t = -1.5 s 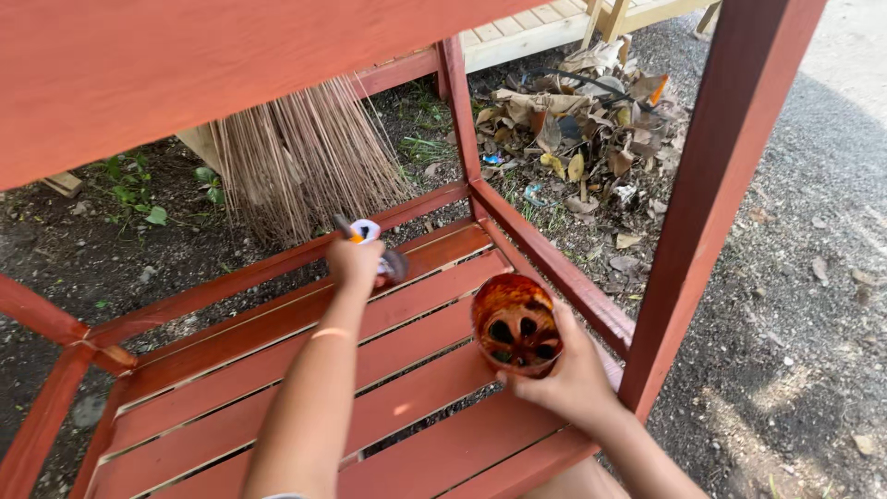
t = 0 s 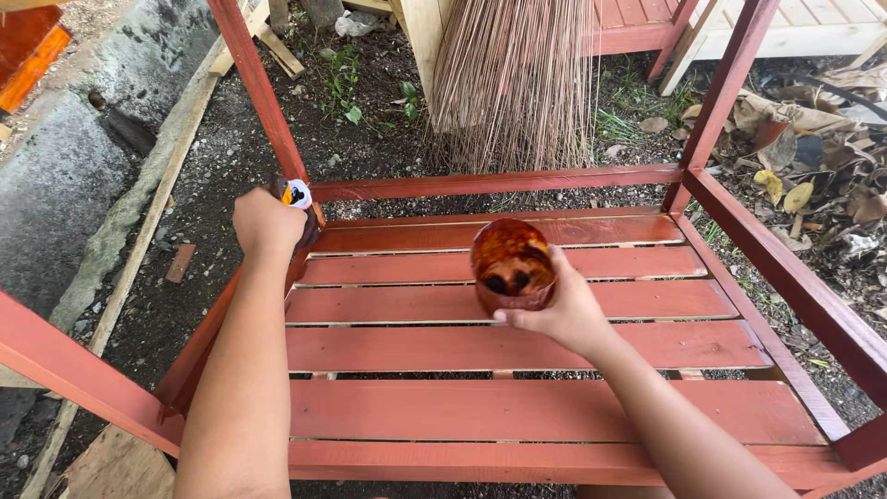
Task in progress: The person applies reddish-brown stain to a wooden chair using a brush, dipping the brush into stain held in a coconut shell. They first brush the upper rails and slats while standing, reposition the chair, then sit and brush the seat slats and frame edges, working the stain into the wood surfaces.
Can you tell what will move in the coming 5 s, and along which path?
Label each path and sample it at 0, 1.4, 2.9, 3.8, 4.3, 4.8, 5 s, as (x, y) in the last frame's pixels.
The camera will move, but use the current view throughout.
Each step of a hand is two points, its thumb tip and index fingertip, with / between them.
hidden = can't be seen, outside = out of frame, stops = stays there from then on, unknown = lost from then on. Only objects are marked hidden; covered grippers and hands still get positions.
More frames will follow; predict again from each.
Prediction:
paintbrush with yellow handle and white wrap: (295, 202) (582, 296) (423, 243) (430, 254) (398, 248) (445, 245) (442, 244)
cut plastic bottle cup of stain: (513, 268) (578, 309) (676, 265) (628, 241) (628, 245) (624, 244) (635, 240)
left hand: (300, 205)/(285, 196) (566, 303)/(579, 295) (437, 232)/(427, 221) (424, 257)/(425, 253) (388, 251)/(387, 249) (442, 244)/(442, 244) (438, 243)/(435, 242)
right hand: (497, 316)/(530, 247) (554, 347)/(561, 252) (649, 306)/(692, 238) (599, 284)/(639, 223) (602, 285)/(642, 227) (597, 284)/(631, 229) (605, 282)/(635, 229)

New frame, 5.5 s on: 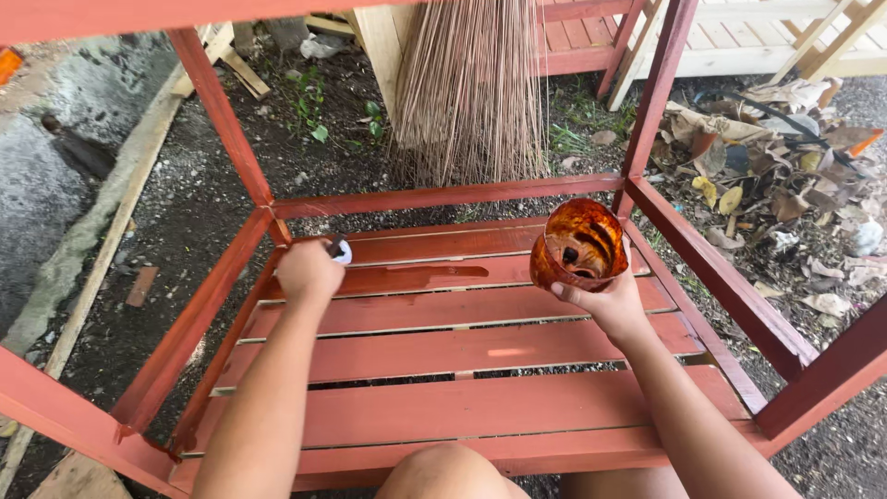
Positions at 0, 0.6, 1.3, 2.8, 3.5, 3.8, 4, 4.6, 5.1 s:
paintbrush with yellow handle and white wrap: (337, 254) (431, 233) (283, 249) (417, 222) (517, 249) (604, 238) (550, 238) (515, 234) (567, 224)
cut plastic bottle cup of stain: (579, 248) (586, 245) (600, 241) (667, 309) (687, 330) (694, 339) (694, 337) (670, 367) (653, 376)
left hand: (337, 258)/(333, 251) (437, 253)/(426, 226) (300, 265)/(289, 236) (431, 223)/(423, 208) (538, 246)/(527, 233) (624, 234)/(609, 231) (564, 243)/(557, 231) (533, 230)/(524, 216) (585, 224)/(572, 220)
right hand: (557, 287)/(583, 236) (560, 285)/(596, 230) (570, 279)/(612, 230) (635, 350)/(695, 287) (650, 373)/(705, 310) (654, 375)/(718, 325) (652, 375)/(716, 325) (639, 412)/(706, 335) (637, 430)/(697, 333)

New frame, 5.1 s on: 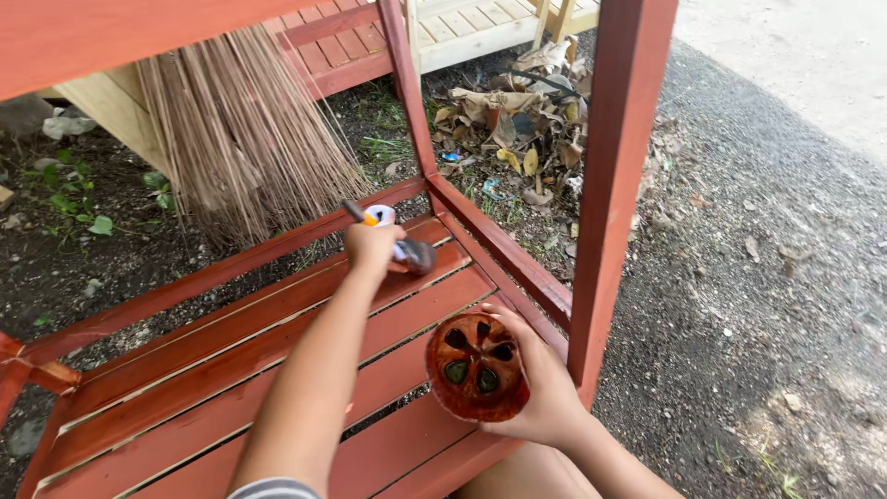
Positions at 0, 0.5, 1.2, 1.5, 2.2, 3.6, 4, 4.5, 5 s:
paintbrush with yellow handle and white wrap: (389, 236) (419, 237) (432, 239) (410, 249) (413, 247) (366, 258) (418, 245) (148, 368) (249, 328)
cut plastic bottle cup of stain: (477, 366) (485, 363) (478, 381) (482, 376) (488, 354) (443, 181) (445, 188) (414, 224) (400, 240)
left hand: (404, 231)/(394, 230) (426, 233)/(414, 230) (442, 249)/(435, 230) (421, 264)/(416, 244) (421, 251)/(409, 237) (383, 254)/(369, 244) (424, 217)/(427, 221) (158, 356)/(129, 362) (249, 335)/(250, 313)
right hand: (482, 422)/(496, 312) (479, 418)/(510, 314) (480, 440)/(501, 328) (480, 431)/(507, 324) (475, 410)/(504, 318) (424, 227)/(462, 157) (427, 235)/(458, 167) (401, 269)/(424, 199) (390, 286)/(408, 217)

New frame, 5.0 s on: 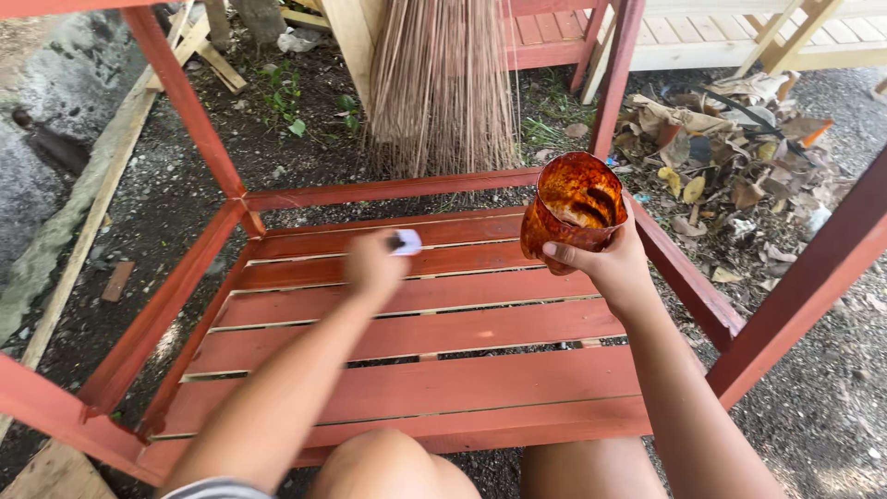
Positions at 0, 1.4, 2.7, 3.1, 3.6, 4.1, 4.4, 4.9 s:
paintbrush with yellow handle and white wrap: (399, 245) (507, 287) (367, 275) (211, 287) (486, 273) (230, 271) (328, 301) (237, 278)
cut plastic bottle cup of stain: (574, 211) (497, 310) (523, 238) (512, 240) (564, 220) (533, 232) (514, 238) (511, 243)
left hand: (398, 251)/(404, 233) (493, 293)/(506, 285) (378, 268)/(363, 261) (222, 290)/(212, 285) (476, 281)/(479, 273) (234, 278)/(223, 268) (325, 307)/(320, 292) (237, 285)/(237, 276)
right hand: (552, 247)/(586, 193) (472, 337)/(468, 281) (499, 274)/(540, 226) (490, 279)/(526, 227) (529, 252)/(587, 210) (503, 269)/(551, 216) (488, 276)/(529, 218) (488, 282)/(528, 220)

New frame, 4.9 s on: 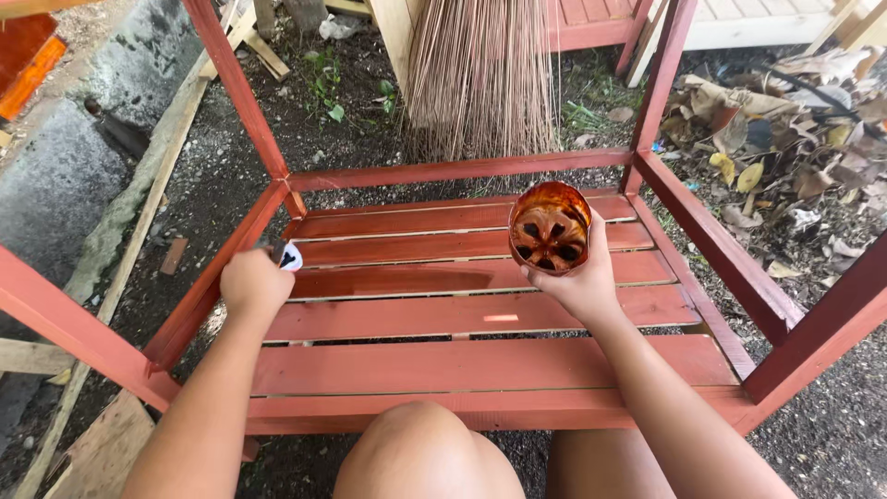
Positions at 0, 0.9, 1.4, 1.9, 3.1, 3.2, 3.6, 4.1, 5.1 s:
paintbrush with yellow handle and white wrap: (284, 258) (506, 235) (359, 225) (302, 231) (371, 232) (322, 238) (263, 225) (266, 213) (326, 250)
cut plastic bottle cup of stain: (550, 229) (593, 214) (598, 210) (589, 214) (575, 217) (575, 218) (568, 219) (568, 219) (593, 211)
left hand: (284, 265)/(284, 256) (507, 249)/(499, 228) (364, 246)/(366, 225) (300, 252)/(296, 218) (383, 249)/(364, 228) (332, 253)/(310, 245) (270, 235)/(244, 232) (271, 222)/(257, 217) (326, 259)/(325, 254)
right hand: (525, 267)/(569, 206) (554, 245)/(613, 199) (560, 243)/(617, 201) (552, 247)/(606, 201) (542, 253)/(596, 199) (541, 254)/(593, 199) (535, 258)/(588, 199) (537, 256)/(589, 197) (554, 245)/(615, 194)

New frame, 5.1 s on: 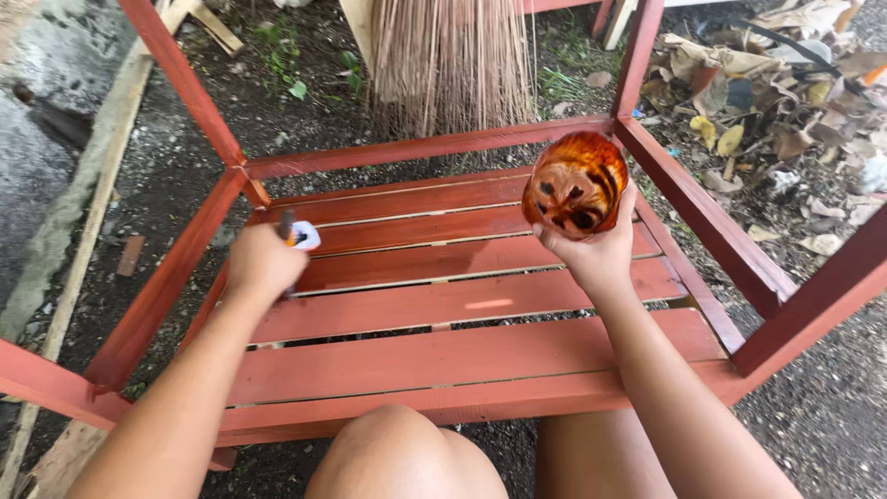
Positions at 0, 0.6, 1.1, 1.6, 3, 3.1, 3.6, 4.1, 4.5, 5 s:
paintbrush with yellow handle and white wrap: (295, 243) (533, 214) (473, 221) (547, 203) (398, 216) (378, 225) (575, 194) (469, 203) (251, 231) (545, 198)
cut plastic bottle cup of stain: (575, 187) (695, 207) (704, 151) (715, 144) (706, 139) (700, 142) (727, 116) (683, 161) (668, 153) (718, 126)
left hand: (296, 253)/(294, 247) (556, 217)/(544, 202) (491, 221)/(476, 204) (552, 217)/(554, 199) (412, 214)/(395, 209) (393, 222)/(382, 217) (588, 189)/(577, 186) (485, 202)/(470, 196) (267, 232)/(249, 230) (554, 202)/(552, 199)
right hand: (536, 225)/(598, 168) (643, 255)/(686, 204) (656, 206)/(682, 151) (659, 202)/(712, 136) (653, 196)/(729, 115) (647, 203)/(718, 120) (665, 182)/(719, 106) (639, 211)/(699, 142) (624, 197)/(691, 127) (659, 180)/(740, 108)

